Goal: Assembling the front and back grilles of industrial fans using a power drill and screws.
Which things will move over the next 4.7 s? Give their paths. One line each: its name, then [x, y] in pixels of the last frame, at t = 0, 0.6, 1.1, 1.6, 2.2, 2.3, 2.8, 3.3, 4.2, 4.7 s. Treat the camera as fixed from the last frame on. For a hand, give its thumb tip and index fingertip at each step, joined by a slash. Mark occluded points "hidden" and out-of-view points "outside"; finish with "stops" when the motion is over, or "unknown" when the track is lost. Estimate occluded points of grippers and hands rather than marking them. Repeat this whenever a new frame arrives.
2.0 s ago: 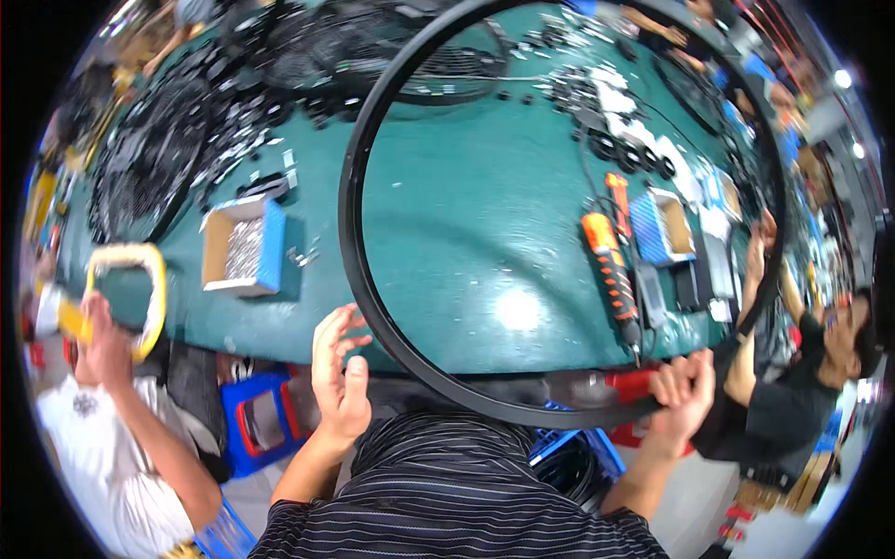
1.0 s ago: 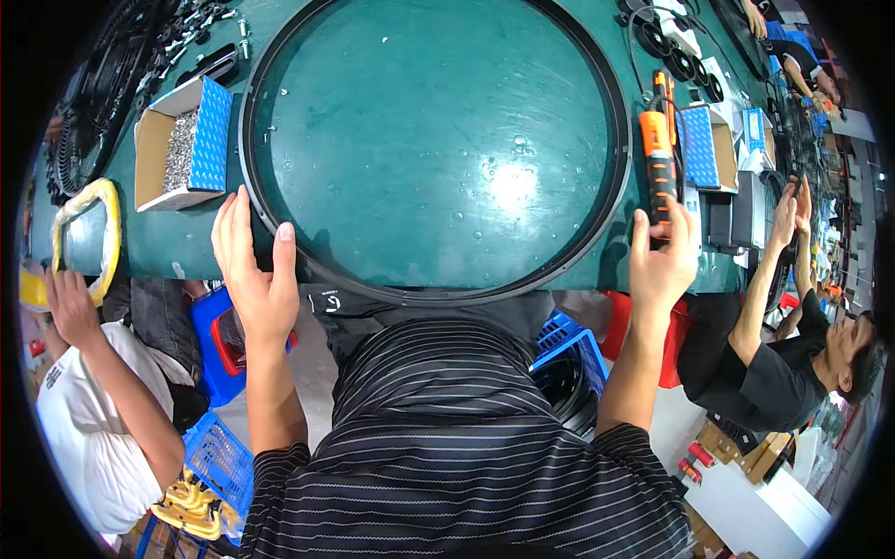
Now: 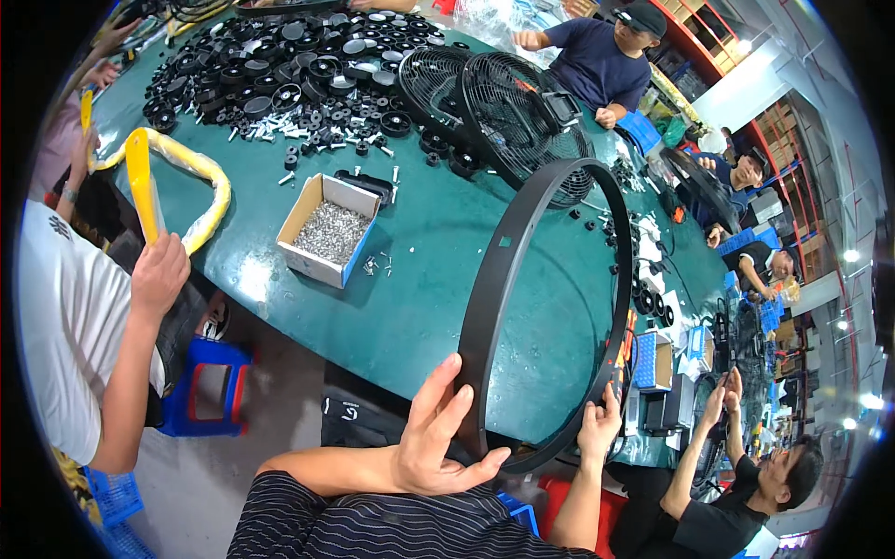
black fan rim ring: [545, 316] [504, 323] stops
black fan grille with motor housing: hidden hidden hidden hidden hidden hidden hidden hidden [756, 259] [704, 268]
left hand: [500, 448]/[462, 381] [429, 394]/[415, 339] [409, 371]/[409, 325] [397, 356]/[401, 308] [415, 348]/[410, 297] [415, 280]/[421, 233] [478, 110]/[500, 99] [449, 357]/[459, 310] [430, 329]/[445, 287] [629, 158]/[609, 96]
right hand: [588, 407]/[608, 384] [598, 402]/[609, 379] [589, 391]/[604, 370] [586, 386]/[603, 376] [582, 383]/[599, 378] [584, 386]/[601, 380] [667, 452]/[670, 455] [746, 386]/[739, 386] [782, 298]/[780, 291] [734, 414]/[711, 363]

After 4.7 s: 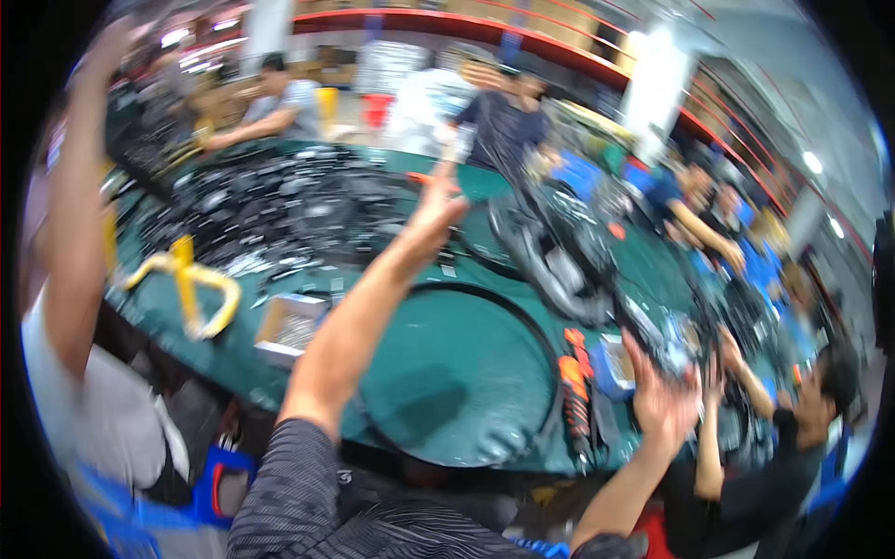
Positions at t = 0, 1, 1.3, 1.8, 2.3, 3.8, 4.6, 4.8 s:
black fan grille with motor housing: [594, 259] [575, 233] [554, 246] [455, 370] [443, 362] [460, 367] [444, 375] [444, 375]
left hand: [460, 209]/[449, 168] [622, 85]/[535, 91] [601, 126]/[511, 133] [337, 331]/[333, 311] [359, 386]/[347, 358] [341, 358]/[345, 338] [356, 362]/[344, 337] [362, 360]/[347, 336]
right hand: [692, 368]/[649, 335] [561, 353]/[634, 350] [581, 344]/[648, 305] [529, 384]/[509, 305] [500, 374]/[469, 318] [564, 423]/[577, 407] [534, 431]/[556, 413] [545, 420]/[559, 409]

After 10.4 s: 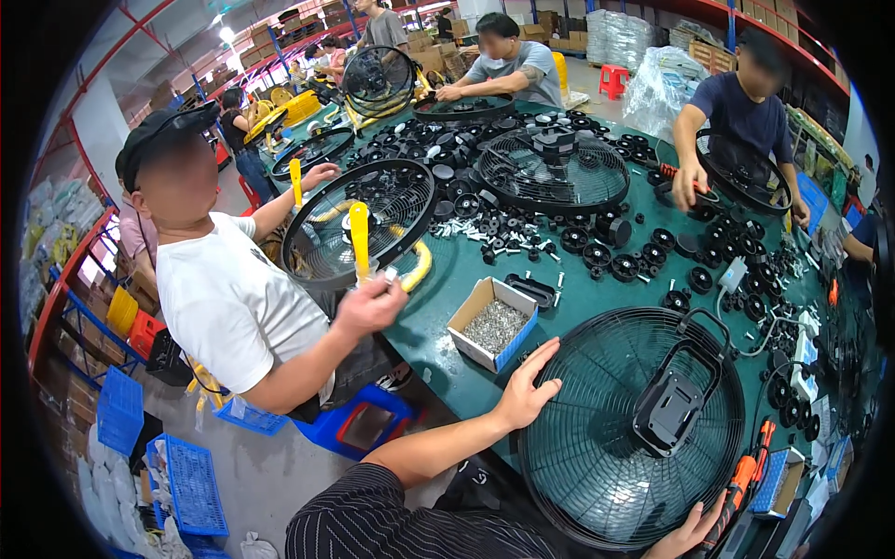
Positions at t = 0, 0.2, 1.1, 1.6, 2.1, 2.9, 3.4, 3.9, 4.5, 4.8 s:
orange and black power drill: [736, 493] [736, 493] [736, 493] [736, 493] [736, 493] [736, 493] hidden hidden [668, 525] [663, 525]
right hand: [701, 503]/[721, 492] [704, 502]/[724, 491] [711, 508]/[730, 493] [718, 503]/[733, 494] [735, 507]/[748, 504] [717, 516]/[746, 505] [772, 535]/[790, 520] unknown

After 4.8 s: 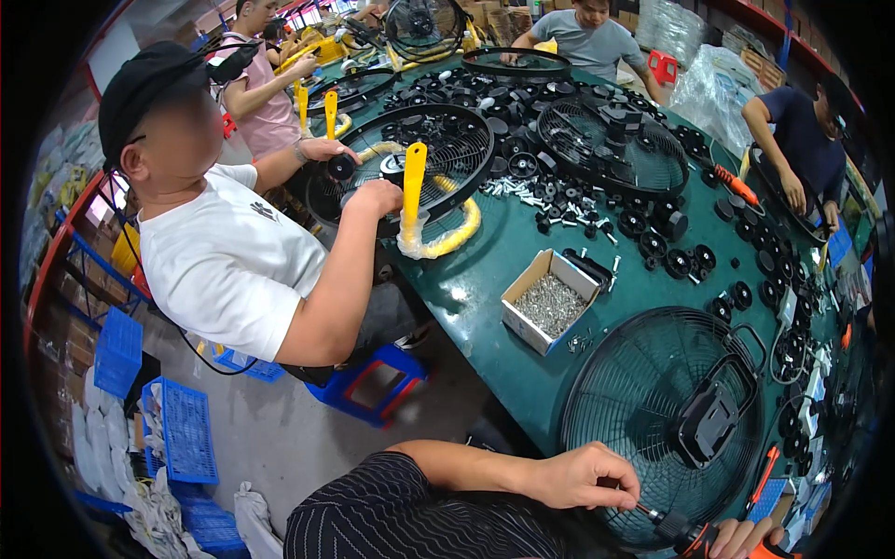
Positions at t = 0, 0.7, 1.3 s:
orange and black power drill: [720, 542] outside hidden
small silver screw: [638, 506] [644, 519] [769, 520]
left hand: [628, 504]/[629, 501] [635, 520]/[637, 511] [768, 507]/[772, 511]

